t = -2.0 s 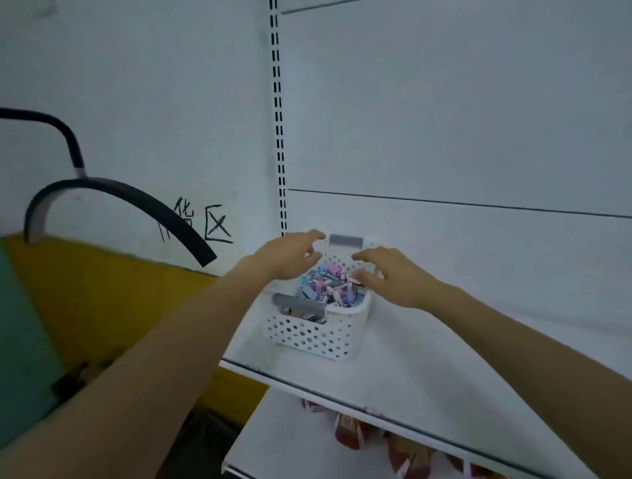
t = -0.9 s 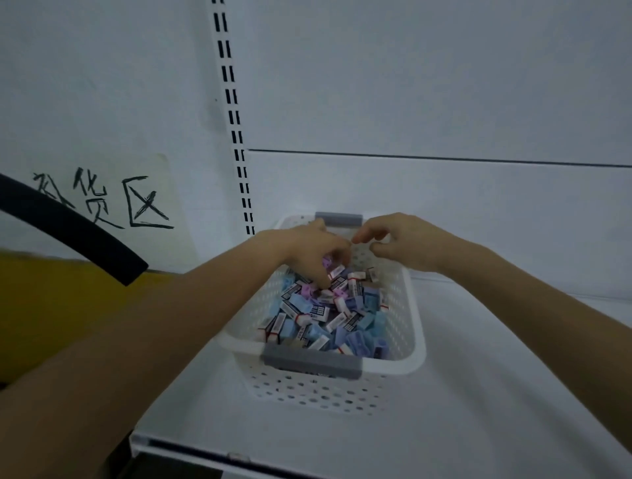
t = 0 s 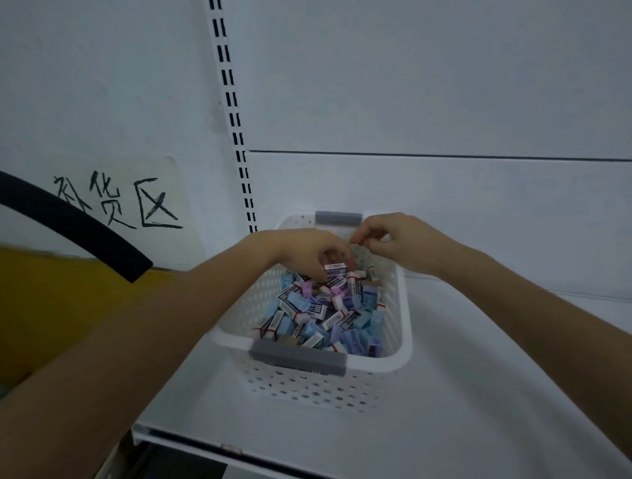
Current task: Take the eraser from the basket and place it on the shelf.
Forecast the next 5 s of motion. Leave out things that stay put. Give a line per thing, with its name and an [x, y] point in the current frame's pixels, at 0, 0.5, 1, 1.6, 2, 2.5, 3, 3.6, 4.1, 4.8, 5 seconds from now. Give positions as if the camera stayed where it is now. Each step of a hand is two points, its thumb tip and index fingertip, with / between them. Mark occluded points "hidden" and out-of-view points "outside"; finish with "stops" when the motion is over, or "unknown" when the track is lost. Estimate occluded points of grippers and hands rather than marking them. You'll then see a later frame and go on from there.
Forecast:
bunch of white sleeved erasers: [336, 271] [342, 273] [337, 271] [315, 233] [295, 202] [295, 204] [286, 201] [286, 200] [313, 174] outside outside
bunch of white sleeved erasers: hidden hidden hidden [305, 272] [305, 272] [305, 271] [303, 274] [311, 267] [359, 210] outside outside
left hand: [326, 279]/[354, 268] [335, 286]/[359, 268] [328, 293]/[354, 267] [310, 254]/[327, 226] [293, 222]/[308, 191] [293, 225]/[307, 194] [285, 223]/[299, 193] [285, 222]/[299, 190] [313, 199]/[326, 163] outside outside
right hand: [363, 241]/[348, 242] [365, 241]/[350, 243] [364, 238]/[352, 240] [355, 262]/[337, 251] [303, 279]/[289, 255] [311, 290]/[290, 265] [312, 290]/[290, 273] [316, 278]/[306, 268] [354, 224]/[343, 209] outside outside

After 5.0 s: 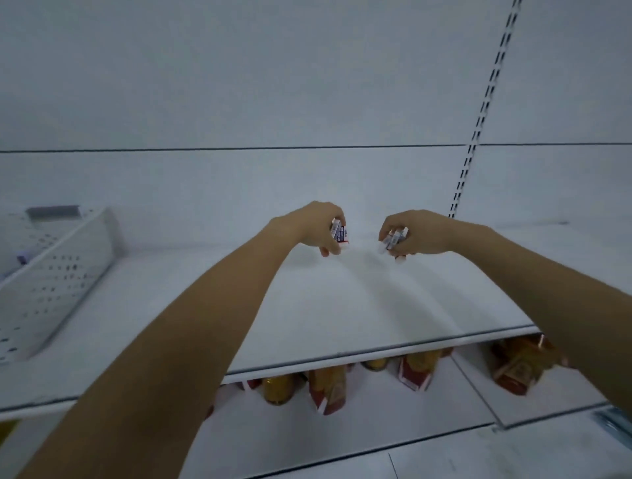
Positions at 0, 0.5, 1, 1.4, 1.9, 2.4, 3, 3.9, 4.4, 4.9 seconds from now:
bunch of white sleeved erasers: [339, 232] [353, 248] [353, 251] [363, 252] hidden hidden hidden hidden hidden hidden
bunch of white sleeved erasers: [394, 239] [378, 247] [377, 249] [382, 252] hidden hidden hidden hidden hidden hidden
left hand: [338, 249]/[345, 229] [361, 253]/[356, 241] [363, 251]/[361, 249] [370, 257]/[357, 251] [272, 215]/[268, 195] outside outside [24, 277]/[56, 251] [30, 278]/[46, 263] [38, 271]/[47, 249]
right hand: [391, 252]/[381, 244] [374, 250]/[371, 227] [374, 250]/[370, 247] [382, 244]/[378, 250] [337, 243]/[335, 239] [27, 247]/[17, 218] [20, 245]/[21, 240] [45, 237]/[38, 238] [49, 238]/[42, 239] [55, 244]/[47, 243]

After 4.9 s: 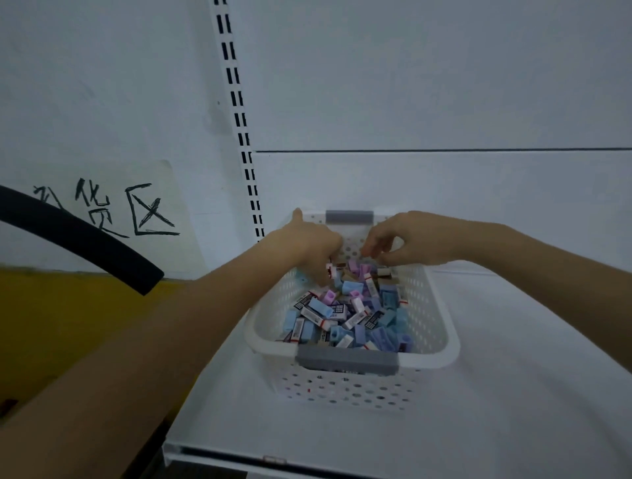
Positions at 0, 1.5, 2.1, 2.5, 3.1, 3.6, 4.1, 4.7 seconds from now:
bunch of white sleeved erasers: [333, 271] [330, 231] [328, 223] [327, 225] [322, 207] [457, 183] outside outside
bunch of white sleeved erasers: hidden [360, 278] [361, 275] [356, 270] [352, 242] [512, 213] outside outside
left hand: [333, 282]/[330, 255] [339, 243]/[338, 215] [337, 237]/[333, 210] [335, 237]/[332, 210] [345, 219]/[334, 193] [437, 202]/[440, 173] outside outside
right hand: [373, 259]/[357, 256] [369, 268]/[340, 263] [368, 269]/[351, 272] [359, 280]/[347, 269] [354, 257]/[341, 243] [494, 231]/[477, 217] outside outside

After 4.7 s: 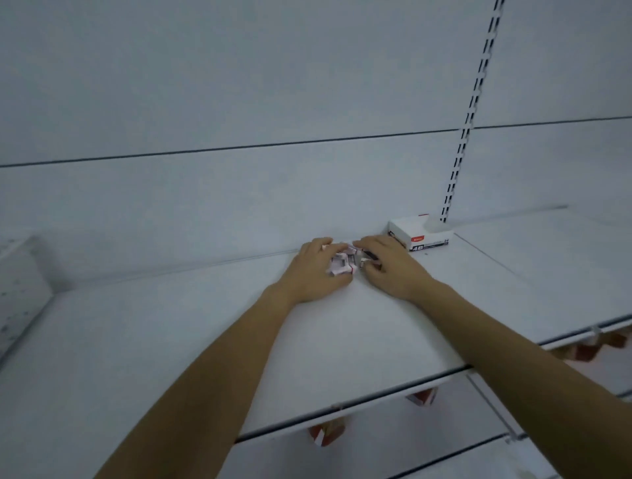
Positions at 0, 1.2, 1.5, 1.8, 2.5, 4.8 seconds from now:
bunch of white sleeved erasers: [340, 264] [354, 286] hidden hidden hidden hidden
bunch of white sleeved erasers: [365, 258] [388, 281] hidden hidden hidden hidden
left hand: [353, 275]/[346, 243] [11, 198]/outside outside outside outside/[24, 308] outside
right hand: [363, 263]/[355, 244] [153, 319]/[134, 294] outside outside outside outside

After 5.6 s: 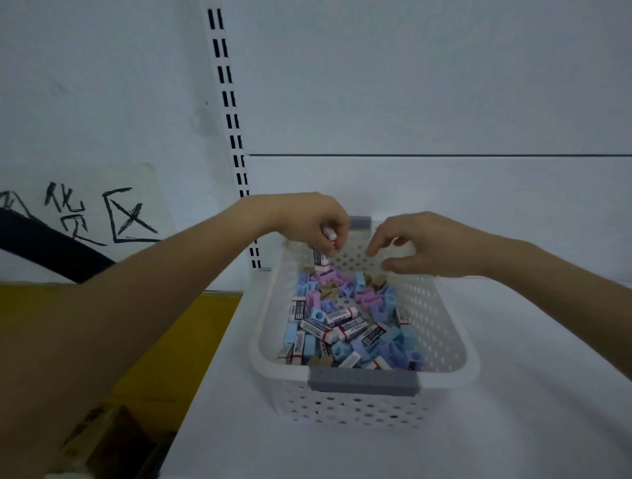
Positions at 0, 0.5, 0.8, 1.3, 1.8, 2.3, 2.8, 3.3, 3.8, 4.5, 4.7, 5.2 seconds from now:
bunch of white sleeved erasers: [326, 246] [336, 237] [333, 242] [335, 241] [334, 240] [334, 225] [389, 172] outside outside outside outside outside
bunch of white sleeved erasers: [354, 326] [352, 324] [352, 322] [347, 320] [348, 319] [351, 302] [466, 228] outside outside outside outside outside
left hand: [339, 252]/[341, 246] [348, 237]/[348, 231] [347, 243]/[346, 235] [347, 240]/[347, 232] [348, 240]/[347, 233] [347, 222]/[344, 219] [402, 174]/[403, 163] outside outside outside outside outside
right hand: [377, 264]/[362, 252] [367, 330]/[327, 320] [363, 333]/[327, 324] [363, 327]/[324, 320] [363, 331]/[325, 320] [364, 324]/[331, 305] [466, 256]/[439, 229] outside outside outside outside outside

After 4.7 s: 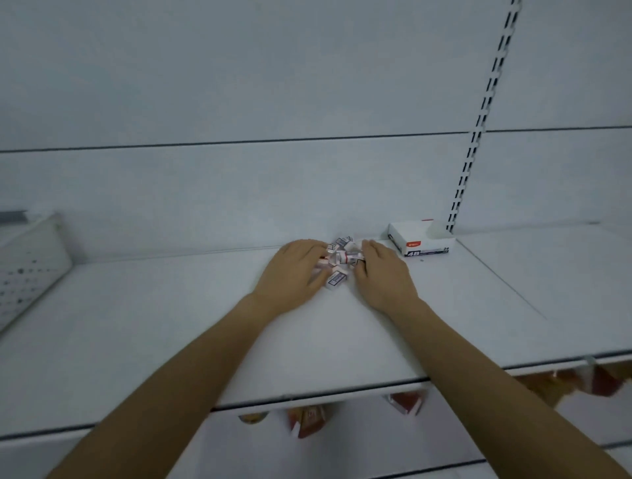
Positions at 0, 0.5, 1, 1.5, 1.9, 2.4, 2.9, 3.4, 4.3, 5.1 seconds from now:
bunch of white sleeved erasers: [329, 261] [317, 257] [317, 257] hidden hidden hidden hidden hidden hidden hidden
bunch of white sleeved erasers: [353, 258] [346, 266] [337, 277] hidden hidden hidden hidden hidden hidden hidden
left hand: [328, 268]/[322, 262] [277, 248]/[266, 245] outside outside outside outside outside outside outside outside/[6, 229]
right hand: [359, 258]/[363, 238] [328, 266]/[321, 250] [74, 282]/[77, 257] outside outside outside outside outside outside/[14, 278] outside

